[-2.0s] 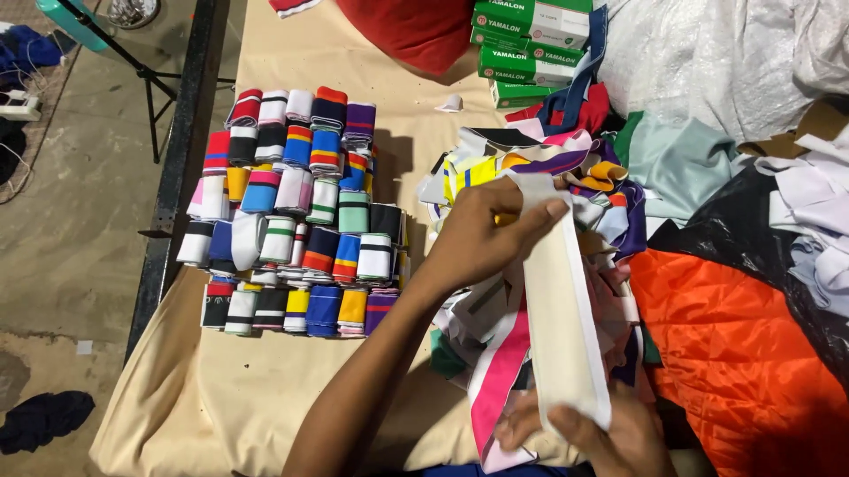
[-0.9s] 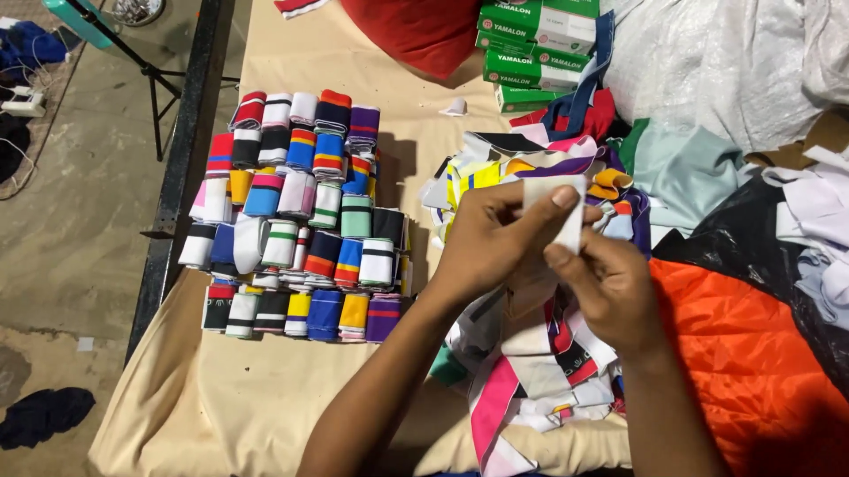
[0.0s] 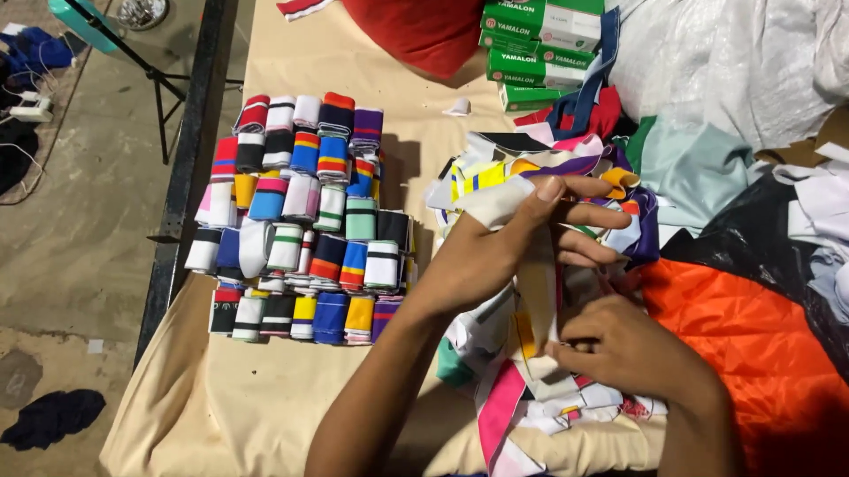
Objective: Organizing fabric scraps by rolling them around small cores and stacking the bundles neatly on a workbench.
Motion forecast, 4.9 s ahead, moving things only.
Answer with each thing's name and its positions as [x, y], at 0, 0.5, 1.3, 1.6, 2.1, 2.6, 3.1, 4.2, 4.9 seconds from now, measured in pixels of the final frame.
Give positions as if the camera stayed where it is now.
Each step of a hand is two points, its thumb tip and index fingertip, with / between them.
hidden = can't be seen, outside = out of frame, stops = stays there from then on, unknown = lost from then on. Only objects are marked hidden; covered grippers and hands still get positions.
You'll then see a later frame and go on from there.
yellow and white fabric strip: [533, 278] [551, 291] [540, 269] [530, 263] [523, 260] [518, 253] [520, 250] [527, 254] [528, 261]
left hand: [555, 181]/[610, 189] [568, 200]/[617, 166] [545, 232]/[556, 198] [512, 230]/[518, 212] [501, 235]/[517, 222] [507, 242]/[510, 229] [510, 242]/[513, 231] [504, 243]/[511, 232] [494, 236]/[513, 233]
right hand: [543, 351]/[583, 364] [565, 376]/[608, 398] [555, 226]/[557, 211] [540, 228]/[535, 217] [542, 244]/[526, 235] [527, 246]/[527, 226] [520, 251]/[521, 231] [535, 247]/[531, 230] [556, 249]/[531, 232]

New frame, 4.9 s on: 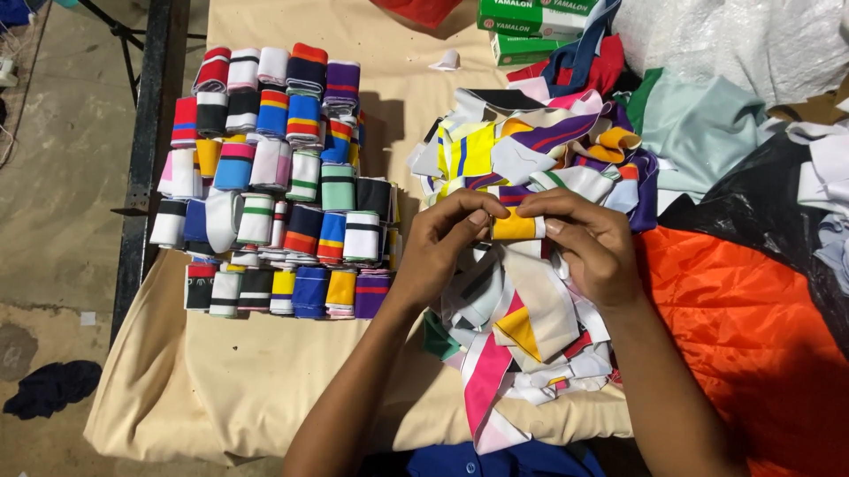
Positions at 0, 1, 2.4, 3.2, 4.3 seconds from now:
yellow and white fabric strip: [520, 238] [521, 223] [509, 231] [496, 228] [493, 212]
left hand: [483, 212]/[504, 209] [501, 223]/[503, 209] [496, 226]/[499, 208] [493, 226]/[493, 194] [480, 206]/[480, 182]
right hand: [550, 225]/[524, 206] [529, 220]/[531, 207] [512, 237]/[511, 213] [516, 225]/[509, 208] [515, 222]/[513, 208]

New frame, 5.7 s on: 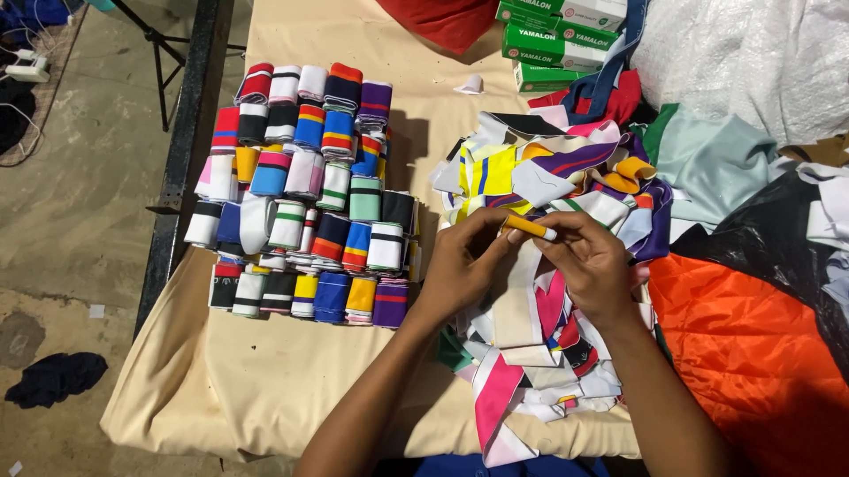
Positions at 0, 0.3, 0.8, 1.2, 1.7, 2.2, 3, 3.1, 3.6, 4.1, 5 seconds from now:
yellow and white fabric strip: [525, 236] [519, 246] [520, 240] [527, 231] [528, 240] [528, 242] [514, 225] [515, 222] [520, 226] [523, 241] [528, 233]
left hand: [519, 231]/[524, 213] [496, 222]/[520, 209] [524, 240]/[525, 219] [523, 239]/[526, 223] [512, 235]/[528, 218] [517, 230]/[522, 210] [505, 217]/[506, 194] [507, 217]/[508, 195] [521, 232]/[516, 193] [505, 226]/[519, 208] [519, 229]/[522, 213]
right hand: [540, 236]/[540, 220] [555, 243]/[541, 225] [540, 239]/[539, 224] [542, 239]/[540, 223] [543, 240]/[541, 224] [549, 231]/[539, 222] [519, 248]/[530, 191] [513, 250]/[523, 192] [538, 241]/[540, 224] [549, 236]/[543, 225] [541, 236]/[537, 219]

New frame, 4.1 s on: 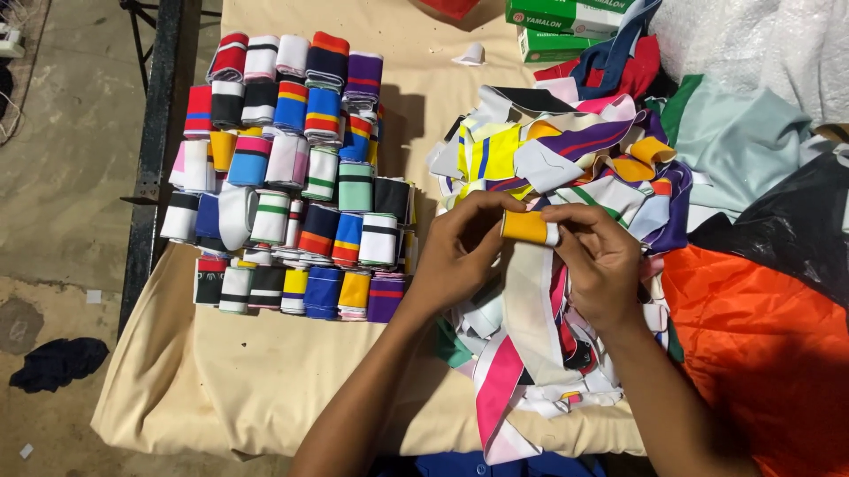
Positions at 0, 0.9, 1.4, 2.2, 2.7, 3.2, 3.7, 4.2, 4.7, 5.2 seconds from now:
yellow and white fabric strip: [528, 233] [533, 224] [536, 233] [541, 220] [543, 227] [537, 235] [540, 222] [540, 229] [542, 226] [531, 231]
left hand: [508, 218]/[524, 199] [524, 221]/[527, 204] [517, 231]/[530, 209] [532, 229]/[534, 211] [528, 222]/[540, 202] [527, 234]/[532, 210] [529, 224]/[535, 206] [518, 226]/[530, 207] [520, 221]/[523, 206] [552, 247]/[529, 181]
right hand: [555, 226]/[549, 214] [548, 227]/[543, 207] [558, 231]/[556, 213] [552, 228]/[548, 208] [547, 234]/[548, 212] [567, 234]/[546, 213] [545, 235]/[542, 211] [552, 234]/[549, 217] [555, 231]/[558, 187] [548, 228]/[522, 208]

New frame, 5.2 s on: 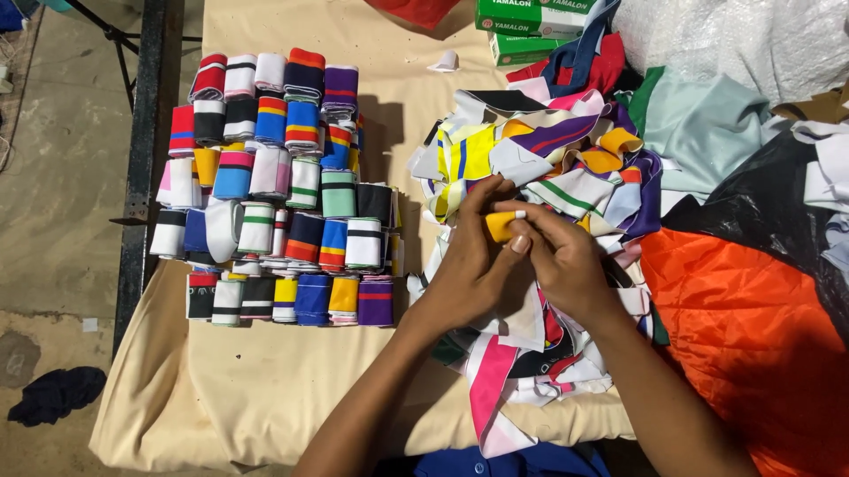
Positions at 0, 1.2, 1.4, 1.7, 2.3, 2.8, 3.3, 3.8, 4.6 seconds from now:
yellow and white fabric strip: [503, 227] [516, 217] [518, 219] [516, 218] [515, 216] [519, 219] [513, 214] [513, 214] [525, 218]
left hand: [522, 240]/[497, 178] [499, 222]/[506, 203] [501, 220]/[507, 202] [503, 222]/[507, 203] [503, 221]/[508, 202] [505, 222]/[510, 206] [499, 220]/[504, 213] [498, 223]/[503, 213] [501, 217]/[508, 195]
right hand: [519, 223]/[494, 206] [534, 229]/[534, 214] [529, 223]/[528, 210] [530, 224]/[527, 213] [527, 223]/[524, 213] [528, 227]/[526, 215] [531, 230]/[528, 215] [532, 229]/[527, 213] [540, 221]/[538, 200]

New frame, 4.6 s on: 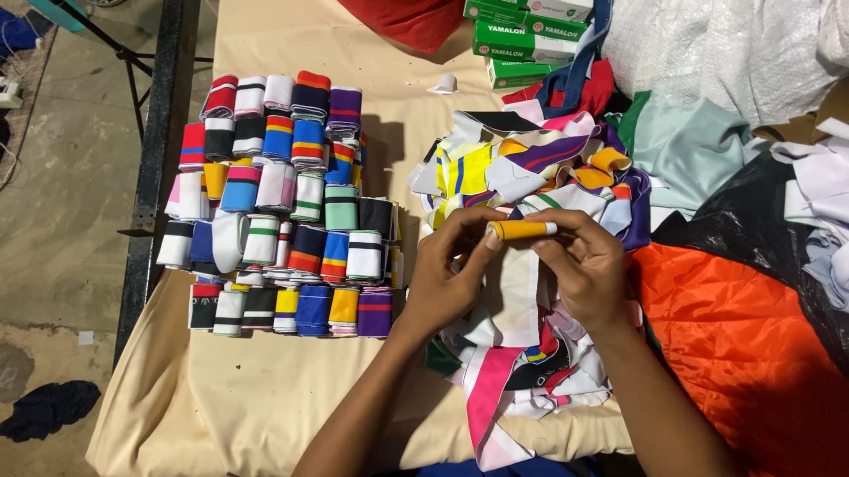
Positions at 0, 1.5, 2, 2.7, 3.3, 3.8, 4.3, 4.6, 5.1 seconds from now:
left hand: [498, 231]/[505, 210] [499, 236]/[498, 220] [499, 234]/[500, 209] [496, 234]/[503, 215] [499, 240]/[502, 218] [498, 237]/[499, 220] [496, 236]/[506, 233] stops
right hand: [535, 235]/[534, 215] [523, 239]/[516, 222] [522, 238]/[515, 221] [521, 238]/[517, 221] [532, 251]/[515, 216] [519, 237]/[519, 203] [515, 237]/[516, 222] [519, 235]/[520, 221] [523, 236]/[521, 219]

